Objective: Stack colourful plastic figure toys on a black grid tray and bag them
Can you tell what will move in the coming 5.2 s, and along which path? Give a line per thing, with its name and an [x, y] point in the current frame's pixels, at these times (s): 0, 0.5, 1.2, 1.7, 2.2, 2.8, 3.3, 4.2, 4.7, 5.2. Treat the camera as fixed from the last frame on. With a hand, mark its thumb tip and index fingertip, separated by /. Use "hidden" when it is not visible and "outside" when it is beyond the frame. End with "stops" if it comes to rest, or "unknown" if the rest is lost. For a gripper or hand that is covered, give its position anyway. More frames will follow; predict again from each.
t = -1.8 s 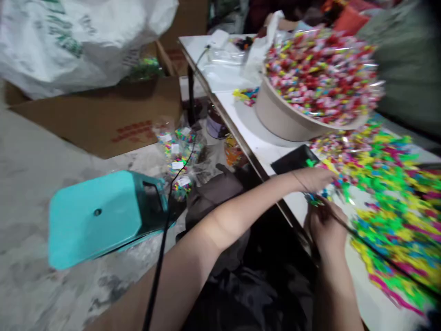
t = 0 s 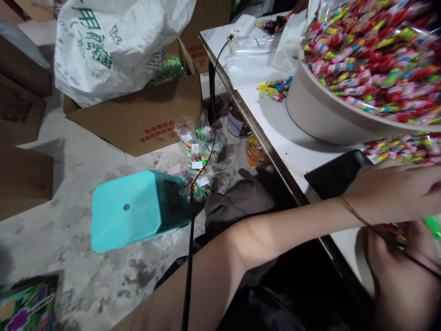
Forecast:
small bunch of blue and green figure toys with candy sticks: hidden hidden [372, 199] [380, 204] [383, 222] stops

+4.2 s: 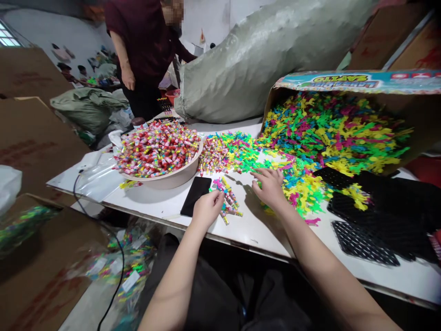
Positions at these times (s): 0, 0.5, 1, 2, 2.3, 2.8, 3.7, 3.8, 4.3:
green plastic figure toy: hidden hidden [281, 161] [183, 184] [187, 185] [199, 185] [199, 186] [200, 187] [200, 190]
wrapped candy stick: hidden hidden hidden [218, 167] [217, 186] [225, 186] [228, 185] [230, 186] [229, 189]
left hand: [223, 194]/[220, 205] [218, 194]/[216, 204] [216, 193]/[216, 190] [190, 185]/[190, 179] [195, 185]/[192, 181] [207, 185]/[202, 182] [210, 185]/[204, 184] [211, 185]/[205, 185] [212, 188]/[208, 189]
right hand: [253, 181]/[249, 175] [263, 182]/[262, 175] [277, 167]/[278, 156] [221, 168]/[220, 165] [218, 178]/[217, 179] [222, 187]/[224, 184] [225, 185]/[226, 184] [225, 186]/[227, 185] [222, 191]/[225, 188]

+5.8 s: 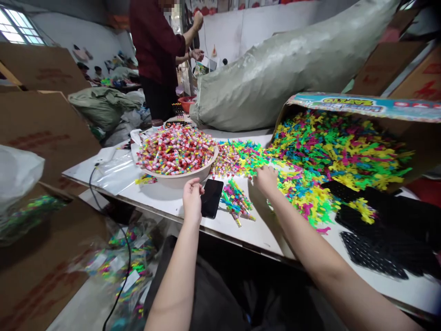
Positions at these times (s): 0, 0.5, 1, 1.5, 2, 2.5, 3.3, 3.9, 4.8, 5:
pink plastic figure toy: hidden hidden hidden hidden [216, 173] [203, 185] [218, 188] [228, 192] [228, 196] [228, 196]
wrapped candy stick: hidden hidden [241, 162] [246, 169] [231, 173] [237, 192] [249, 205] [251, 195] [253, 197] [253, 198]
left hand: [199, 184]/[198, 180] [192, 184]/[193, 181] [193, 184]/[195, 181] [194, 183]/[196, 180] [215, 182]/[218, 183] [213, 181]/[212, 180] [227, 184]/[225, 185] [240, 192]/[237, 190] [240, 194]/[238, 192] [241, 195]/[239, 193]
right hand: [256, 176]/[255, 173] [260, 167]/[262, 166] [241, 164]/[244, 158] [245, 170]/[247, 168] [227, 176]/[228, 174] [235, 181]/[230, 182] [254, 201]/[252, 204] [255, 191]/[255, 194] [252, 196]/[254, 197] [251, 197]/[253, 198]

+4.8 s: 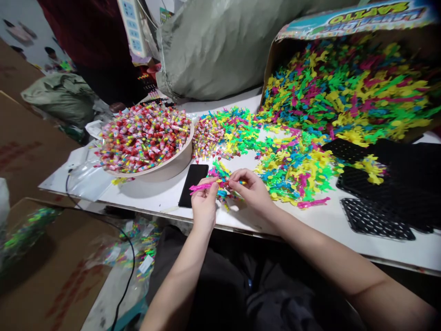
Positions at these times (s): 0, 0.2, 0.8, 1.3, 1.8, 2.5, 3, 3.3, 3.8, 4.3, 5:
pink plastic figure toy: [203, 187] [203, 187] [204, 171] hidden hidden hidden hidden hidden hidden hidden hidden
wrapped candy stick: [232, 184] [231, 185] [225, 176] hidden hidden hidden hidden hidden hidden hidden hidden
bunch of yellow and green plastic figure toys: hidden hidden hidden hidden hidden [206, 176] [166, 175] [167, 173] [169, 178] [180, 179] [200, 203]
left hand: [216, 183]/[216, 179] [217, 184]/[217, 180] [210, 176]/[208, 168] [185, 180]/[187, 175] [184, 182]/[188, 176] [205, 186]/[200, 170] [170, 178]/[166, 177] [169, 180]/[170, 180] [166, 184]/[160, 168] [178, 185]/[176, 177] [194, 202]/[197, 194]
right hand: [230, 183]/[233, 183] [229, 184]/[232, 185] [227, 179]/[222, 176] [247, 167]/[244, 162] [281, 164]/[274, 152] [209, 182]/[214, 181] [159, 159]/[167, 160] [162, 150]/[168, 152] [186, 138]/[190, 141] unknown

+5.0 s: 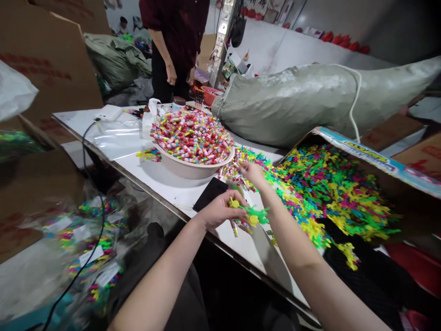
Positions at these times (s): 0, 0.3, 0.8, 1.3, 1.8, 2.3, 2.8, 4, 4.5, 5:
bunch of yellow and green plastic figure toys: [249, 214] [256, 222] [235, 203] [243, 204] [241, 206] [242, 202] [247, 205] [247, 207] [255, 219] [259, 225]
wrapped candy sticks: hidden hidden hidden [263, 214] [263, 210] [255, 207] [255, 217] [260, 215] [266, 219] [267, 215]
left hand: [249, 211]/[243, 205] [257, 221]/[249, 214] [240, 200]/[234, 197] [245, 204]/[236, 197] [248, 212]/[237, 201] [250, 208]/[239, 201] [247, 205]/[243, 203] [247, 210]/[248, 208] [249, 219]/[262, 215] [256, 224]/[264, 221]
right hand: [240, 164]/[243, 169] [238, 183]/[235, 184] [256, 173]/[251, 172] [263, 209]/[258, 209] [261, 210]/[260, 204] [258, 209]/[254, 202] [251, 214]/[246, 213] [256, 215]/[251, 211] [261, 219]/[256, 214] [265, 224]/[259, 218]

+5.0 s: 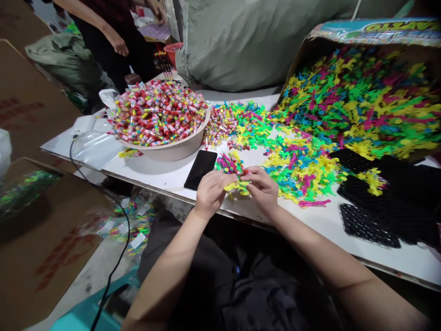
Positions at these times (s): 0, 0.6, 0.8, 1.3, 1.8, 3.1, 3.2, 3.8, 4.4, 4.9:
bunch of yellow and green plastic figure toys: [237, 187] [211, 166] [218, 170] [220, 169] [227, 175] [232, 179] [232, 180] [231, 182] [230, 181] [208, 166]
wrapped candy sticks: [246, 174] [244, 170] [239, 175] [248, 166] [254, 163] [256, 167] [256, 168] [253, 171] [252, 171] hidden
left hand: [231, 188]/[240, 181] [224, 169]/[219, 161] [230, 173]/[226, 167] [229, 171]/[228, 171] [234, 179]/[232, 178] [228, 184]/[233, 179] [228, 184]/[233, 180] [224, 186]/[232, 181] [226, 185]/[230, 181] [219, 167]/[218, 171]
right hand: [244, 184]/[238, 180] [241, 168]/[240, 162] [232, 180]/[231, 173] [245, 165]/[238, 163] [253, 160]/[248, 163] [248, 164]/[254, 170] [247, 165]/[253, 172] [244, 168]/[249, 176] [244, 168]/[248, 176] [251, 156]/[253, 168]

